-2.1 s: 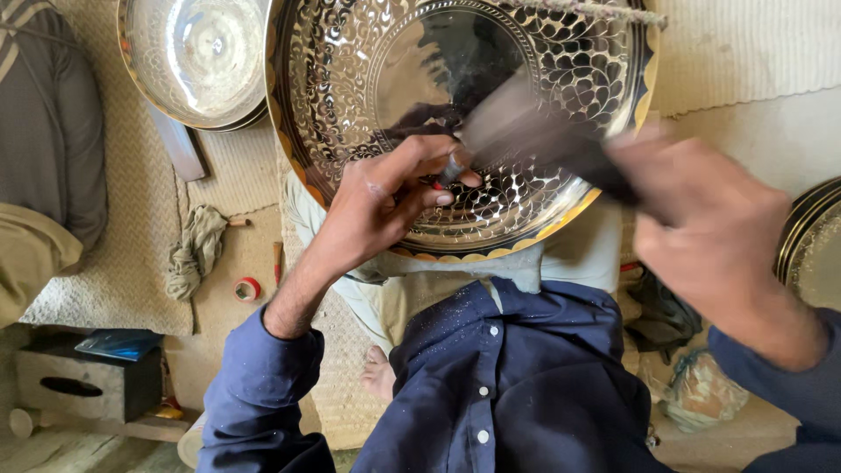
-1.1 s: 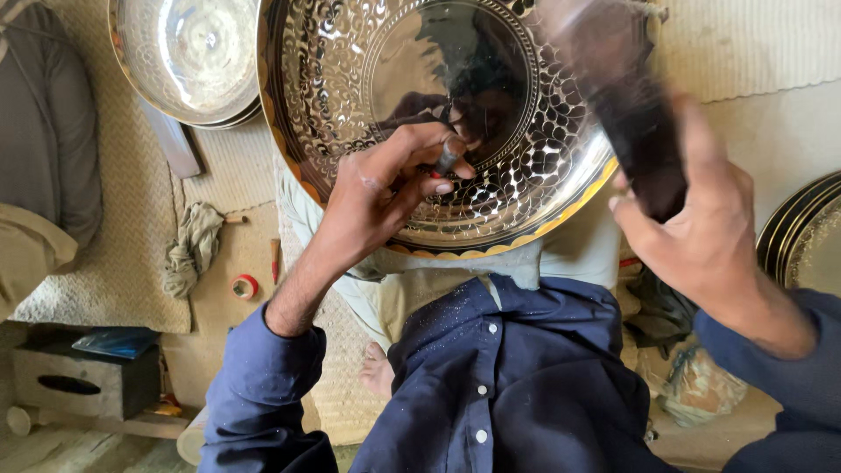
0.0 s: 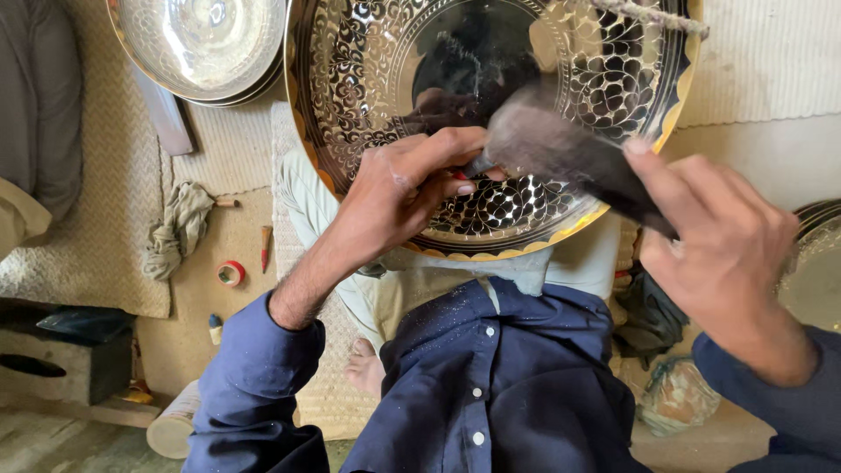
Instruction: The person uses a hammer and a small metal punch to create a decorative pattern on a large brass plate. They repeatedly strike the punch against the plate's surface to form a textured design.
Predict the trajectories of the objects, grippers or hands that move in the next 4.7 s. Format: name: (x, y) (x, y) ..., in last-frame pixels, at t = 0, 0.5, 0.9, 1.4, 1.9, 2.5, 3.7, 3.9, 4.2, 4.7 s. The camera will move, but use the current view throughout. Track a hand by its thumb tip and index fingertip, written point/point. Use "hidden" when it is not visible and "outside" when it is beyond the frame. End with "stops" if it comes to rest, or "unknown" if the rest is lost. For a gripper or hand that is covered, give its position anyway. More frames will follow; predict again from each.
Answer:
dark wooden mallet stick: (605, 173) (639, 149) (620, 167) (714, 196) (727, 133) (608, 155) (598, 174) (694, 195) (700, 263) (744, 352)
small metal punch with red band: (473, 167) (478, 165) (468, 163) (475, 174) (473, 164) (481, 169) (482, 174) (435, 138) (479, 180) (491, 220)
left hand: (464, 180)/(488, 135) (466, 179)/(490, 135) (458, 172)/(484, 143) (471, 191)/(496, 143) (470, 190)/(475, 142) (469, 187)/(493, 139) (468, 193)/(497, 147) (447, 172)/(458, 116) (468, 205)/(502, 154) (466, 242)/(527, 218)
right hand: (650, 213)/(673, 130) (657, 207)/(677, 132) (647, 220)/(684, 148) (626, 245)/(722, 214) (643, 220)/(701, 139) (648, 222)/(660, 121) (649, 233)/(652, 149) (636, 246)/(714, 189) (592, 267)/(675, 234) (631, 307)/(766, 317)

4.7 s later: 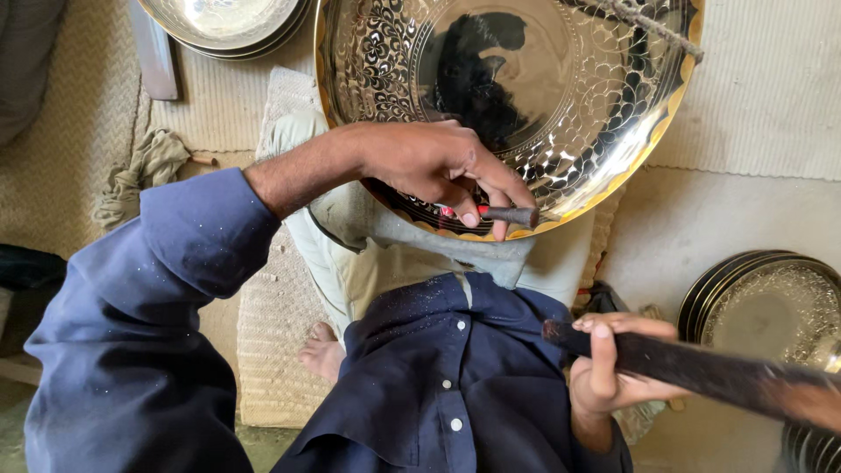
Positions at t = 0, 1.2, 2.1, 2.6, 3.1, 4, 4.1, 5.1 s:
dark wooden mallet stick: (696, 371) (595, 238) (629, 247) (687, 237) (672, 298) (647, 234) (648, 222) (612, 210)
small metal punch with red band: (499, 213) (508, 208) (507, 209) (507, 211) (512, 164) (510, 182) stops
left hand: (472, 230)/(534, 216) (478, 215)/(541, 202) (473, 210)/(537, 205) (477, 215)/(542, 206) (491, 190)/(541, 144) (478, 193)/(542, 164) (482, 192)/(549, 169) (478, 192)/(547, 162)
right hand: (602, 321)/(716, 343) (587, 286)/(649, 234) (593, 280)/(668, 231) (594, 282)/(641, 242) (583, 273)/(672, 268) (592, 268)/(680, 236) (589, 267)/(675, 218) (605, 247)/(672, 187)

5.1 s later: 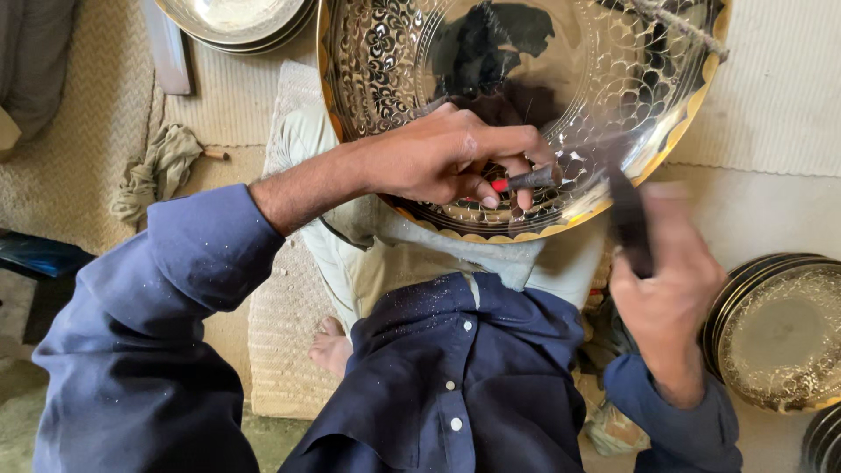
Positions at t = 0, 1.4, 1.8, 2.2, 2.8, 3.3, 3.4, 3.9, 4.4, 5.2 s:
dark wooden mallet stick: (624, 210) (701, 220) (673, 177) (676, 169) (610, 181) (684, 171) (611, 185) (700, 251) (712, 259) (619, 163)
small metal punch with red band: (520, 181) (516, 179) (517, 169) (520, 171) (520, 174) (519, 178) (519, 178) (522, 159) (521, 172) (528, 166)
left hand: (484, 191)/(556, 161) (484, 184)/(548, 164) (503, 184)/(547, 150) (509, 188)/(554, 145) (505, 190)/(552, 152) (499, 186)/(551, 155) (494, 184)/(554, 150) (506, 175)/(547, 138) (503, 183)/(558, 153) (513, 184)/(558, 147)
right hand: (616, 248)/(688, 187) (621, 246)/(706, 202) (619, 238)/(702, 178) (622, 232)/(726, 156) (634, 241)/(682, 174) (633, 232)/(687, 181) (632, 234)/(685, 180) (593, 248)/(691, 233) (626, 246)/(741, 263) (629, 228)/(689, 165)

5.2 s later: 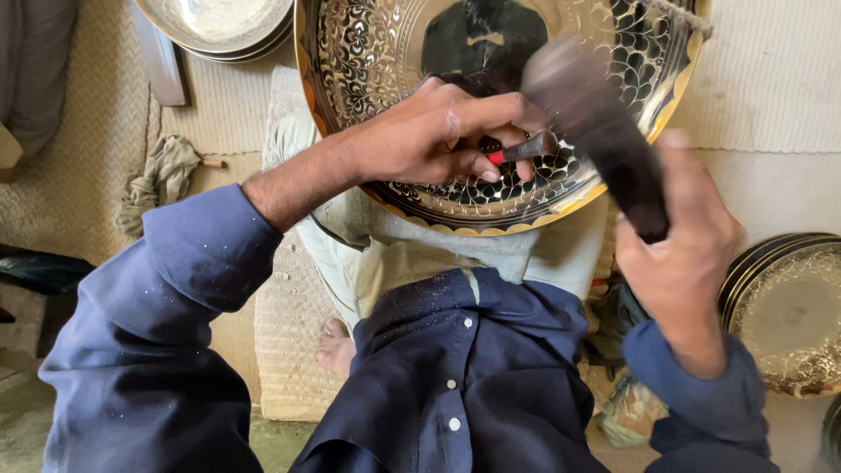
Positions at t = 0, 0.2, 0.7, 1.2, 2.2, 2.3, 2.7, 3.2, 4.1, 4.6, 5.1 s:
dark wooden mallet stick: (611, 145) (605, 143) (693, 132) (614, 150) (621, 161) (741, 188) (619, 149) (705, 136) (752, 152) (742, 226) (682, 278)
small metal punch with red band: (515, 152) (514, 151) (514, 154) (516, 155) (525, 154) (527, 149) (525, 149) (527, 149) (523, 151) (505, 116) (491, 196)
left hand: (502, 173)/(544, 131) (503, 172)/(545, 130) (499, 167)/(545, 131) (499, 170)/(554, 131) (508, 171)/(559, 133) (512, 169)/(558, 128) (510, 167)/(559, 129) (510, 164)/(560, 123) (507, 169)/(561, 127) (492, 149)/(532, 111) (462, 219)/(522, 192)
right hand: (625, 211)/(683, 142) (629, 212)/(683, 144) (637, 208)/(719, 120) (644, 209)/(672, 142) (622, 216)/(692, 174) (619, 211)/(742, 168) (629, 206)/(699, 151) (643, 211)/(742, 135) (645, 213)/(724, 157) (628, 245)/(753, 219) (585, 287)/(668, 267)

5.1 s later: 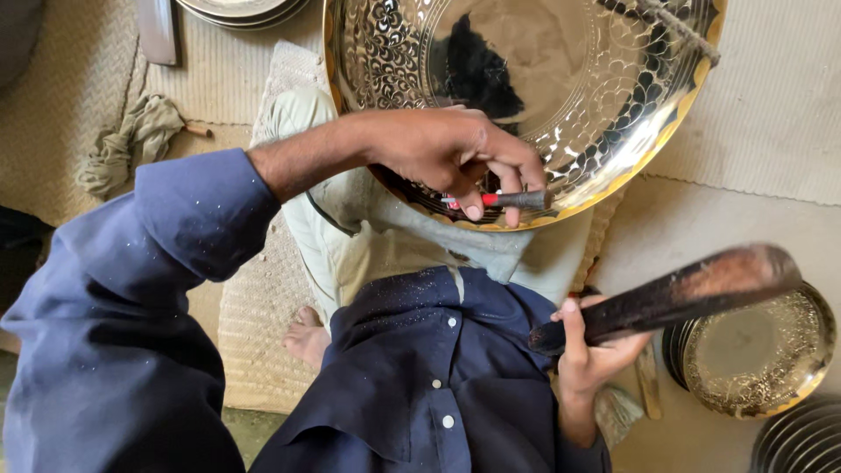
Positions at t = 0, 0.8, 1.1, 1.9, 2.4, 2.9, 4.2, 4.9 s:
dark wooden mallet stick: (664, 302) (626, 273) (648, 267) (637, 259) (687, 258) (717, 296) (603, 250) (584, 220)
left hand: (475, 219)/(538, 200) (472, 229)/(544, 214) (471, 228)/(542, 216) (473, 230)/(543, 219) (476, 230)/(544, 216) (481, 228)/(547, 207) (478, 217)/(548, 187) (480, 220)/(551, 188)
right hand: (573, 302)/(651, 291) (577, 297)/(659, 283) (579, 292)/(657, 259) (587, 283)/(658, 253) (596, 289)/(650, 249) (608, 277)/(686, 265) (579, 277)/(651, 246) (584, 263)/(637, 223)

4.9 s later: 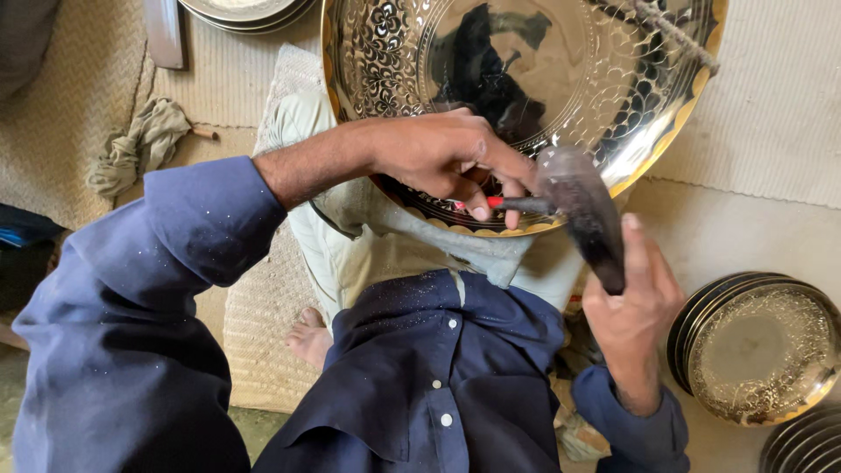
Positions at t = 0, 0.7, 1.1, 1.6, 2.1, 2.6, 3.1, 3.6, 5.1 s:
dark wooden mallet stick: (589, 221) (590, 223) (640, 245) (628, 227) (698, 212) (614, 224) (618, 219) (694, 221) (705, 200)
small metal punch with red band: (514, 204) (515, 207) (520, 211) (528, 190) (526, 204) (525, 206) (526, 205) (527, 205) (530, 195)
left hand: (484, 220)/(555, 189) (482, 220)/(554, 196) (489, 226)/(553, 207) (497, 207)/(561, 176) (495, 213)/(562, 189) (488, 204)/(562, 189) (491, 203)/(564, 192) (488, 196)/(567, 192) (499, 199)/(567, 185)
right hand: (588, 264)/(642, 225) (598, 268)/(648, 230) (605, 269)/(678, 231) (605, 270)/(682, 232) (601, 258)/(639, 226) (607, 257)/(670, 216) (615, 260)/(682, 213) (625, 267)/(672, 216) (614, 245)/(677, 197)

